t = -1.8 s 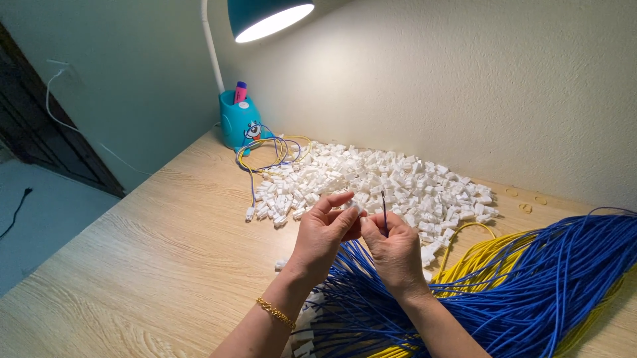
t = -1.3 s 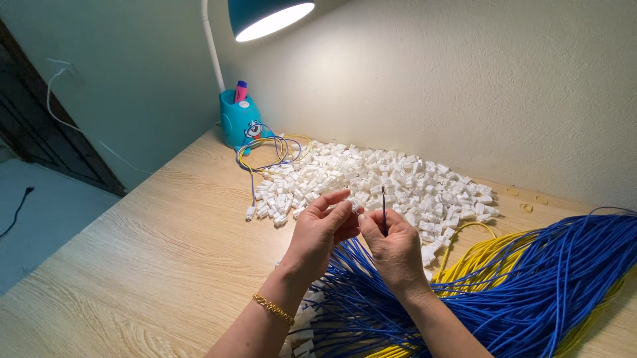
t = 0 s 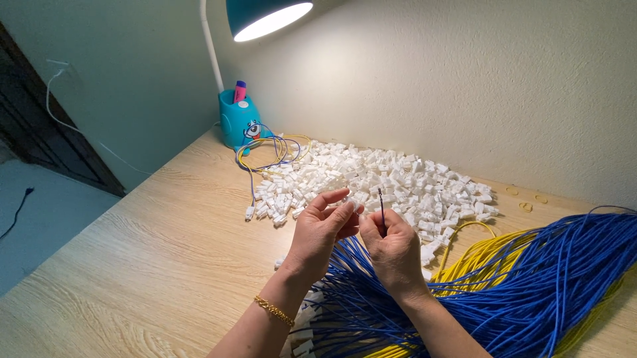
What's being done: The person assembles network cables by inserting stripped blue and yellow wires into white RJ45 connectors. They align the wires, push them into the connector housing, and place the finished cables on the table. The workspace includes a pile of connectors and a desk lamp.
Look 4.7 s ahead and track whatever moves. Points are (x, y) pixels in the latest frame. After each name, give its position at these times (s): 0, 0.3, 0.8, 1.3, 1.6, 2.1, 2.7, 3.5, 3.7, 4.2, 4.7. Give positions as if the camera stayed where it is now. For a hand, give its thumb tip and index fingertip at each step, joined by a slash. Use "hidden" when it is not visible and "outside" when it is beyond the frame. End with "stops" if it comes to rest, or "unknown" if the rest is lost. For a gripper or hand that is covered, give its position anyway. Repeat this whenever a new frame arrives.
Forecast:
left hand: (352, 206)/(351, 193) (352, 204)/(351, 192) (354, 208)/(354, 197) (354, 207)/(353, 195) (350, 202)/(349, 192) (352, 204)/(351, 190) (354, 206)/(352, 196) (339, 194)/(346, 196) (334, 193)/(341, 194) (348, 200)/(355, 194) (343, 198)/(353, 196)
right hand: (363, 219)/(365, 232) (363, 220)/(366, 232) (364, 216)/(367, 229) (364, 218)/(365, 230) (359, 219)/(358, 221) (358, 221)/(361, 229) (359, 222)/(361, 230) (360, 216)/(360, 215) (361, 216)/(360, 215) (366, 211)/(365, 214) (362, 213)/(365, 213)

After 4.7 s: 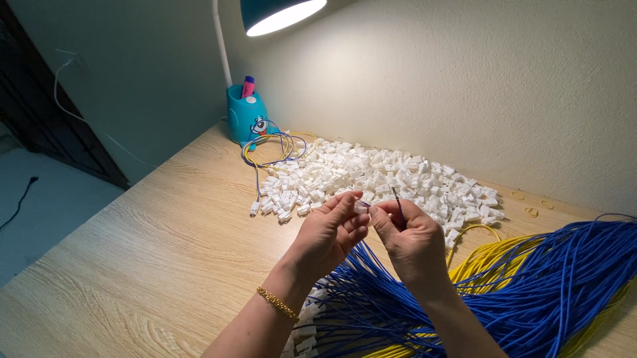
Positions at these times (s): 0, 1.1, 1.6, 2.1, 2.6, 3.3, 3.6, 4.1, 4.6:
white plastic connector: (359, 207) (349, 200) (348, 200) (354, 202) (358, 203) (349, 201) (351, 202) (358, 204) (358, 202)
single blue wire: (399, 206) (388, 209) (381, 212) stops
left hand: (350, 196)/(360, 194) (338, 195)/(351, 187) (335, 196)/(349, 186) (340, 198)/(351, 186) (345, 199)/(355, 186) (336, 195)/(349, 186) (340, 198)/(351, 187) (348, 200)/(357, 187) (346, 199)/(355, 186)
right hand: (369, 211)/(372, 212) (373, 217)/(378, 225) (365, 218)/(372, 227) (369, 216)/(375, 223) (370, 216)/(376, 225) (368, 221)/(376, 229) (372, 222)/(379, 232) (375, 220)/(381, 228) (369, 218)/(375, 224)

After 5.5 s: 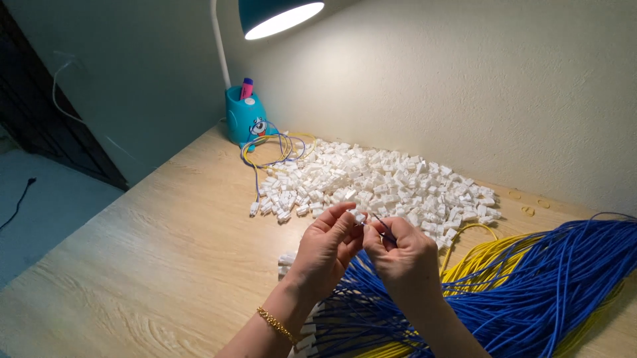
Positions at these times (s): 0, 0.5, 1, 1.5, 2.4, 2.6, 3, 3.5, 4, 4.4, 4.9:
white plastic connector: (358, 217) (361, 245) (357, 245) (351, 241) (360, 250) (360, 251) (364, 251) (363, 253) (336, 235) hidden hidden
white plastic connector: hidden hidden hidden hidden hidden hidden hidden hidden (426, 273) (426, 273) (433, 259)
single blue wire: (365, 225) (371, 254) (369, 256) (366, 258) (372, 262) (375, 260) (376, 260) (376, 257) (355, 246) hidden hidden
single blue wire: (385, 228) (392, 257) (391, 262) (387, 260) (384, 269) (387, 269) (390, 269) (391, 268) (459, 226) (486, 185) (454, 202)
left hand: (350, 215)/(351, 206) (355, 245)/(354, 235) (347, 242)/(352, 234) (342, 240)/(350, 229) (351, 247)/(358, 236) (351, 249)/(357, 236) (353, 250)/(358, 239) (354, 251)/(358, 243) (330, 238)/(335, 229) (375, 243)/(382, 225) (429, 260)/(429, 262)
right hand: (370, 231)/(374, 239) (377, 258)/(382, 268) (373, 264)/(380, 274) (376, 265)/(385, 279) (374, 266)/(378, 271) (372, 263)/(381, 272) (375, 266)/(383, 276) (369, 265)/(378, 274) (430, 227)/(415, 226) (496, 204)/(493, 211) (469, 221)/(463, 210)

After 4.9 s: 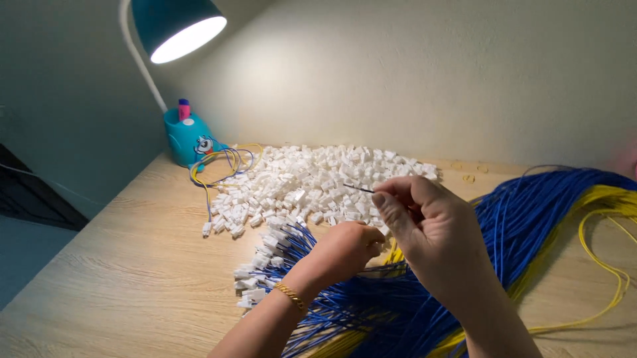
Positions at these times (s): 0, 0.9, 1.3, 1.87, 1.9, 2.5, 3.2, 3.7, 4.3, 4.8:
white plastic connector: (383, 244) (299, 227) (294, 207) (296, 207) (296, 207) (300, 208) (309, 211) (308, 213) (267, 224) hidden
single blue wire: (365, 190) (315, 228) (308, 205) (310, 206) (309, 206) (309, 210) (317, 213) (316, 215) (322, 241) hidden
left hand: (379, 246)/(381, 247) (291, 219)/(306, 222) (283, 199)/(299, 198) (287, 198)/(298, 201) (286, 198)/(298, 201) (292, 199)/(300, 204) (301, 201)/(309, 208) (302, 202)/(311, 208) (264, 215)/(264, 213) (255, 253)/(258, 253)
right hand: (380, 205)/(376, 195) (325, 235)/(326, 230) (314, 209)/(315, 204) (318, 210)/(316, 210) (317, 210)/(316, 210) (317, 212)/(319, 215) (321, 215)/(322, 216) (317, 217)/(319, 220) (361, 215)/(362, 217) outside/(320, 349)

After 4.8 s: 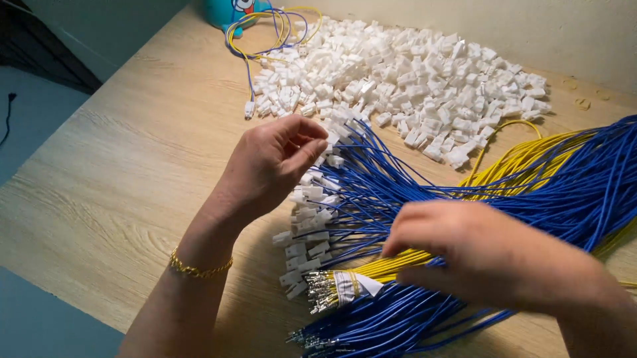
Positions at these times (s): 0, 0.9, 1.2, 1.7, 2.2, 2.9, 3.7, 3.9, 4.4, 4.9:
bunch of blue wires: (378, 314) (362, 338) (365, 338) (385, 318) (429, 248) (441, 205) (448, 193) (441, 200) (411, 201) (457, 179)
left hand: (324, 144)/(326, 145) outside/(318, 335) outside/(323, 334) (327, 344)/(321, 324) (323, 338)/(317, 236) (377, 258)/(383, 217) (377, 225)/(370, 218) (383, 228)/(369, 221) (367, 210)/(355, 178) (361, 211)/(360, 166)
right hand: (401, 280)/(391, 261) (381, 329)/(382, 333) outside/(372, 336) (432, 313)/(418, 307) (469, 277)/(457, 256) (447, 236)/(438, 224) (437, 220)/(427, 213) (431, 221)/(415, 216) (409, 216)/(402, 212) (431, 200)/(425, 205)

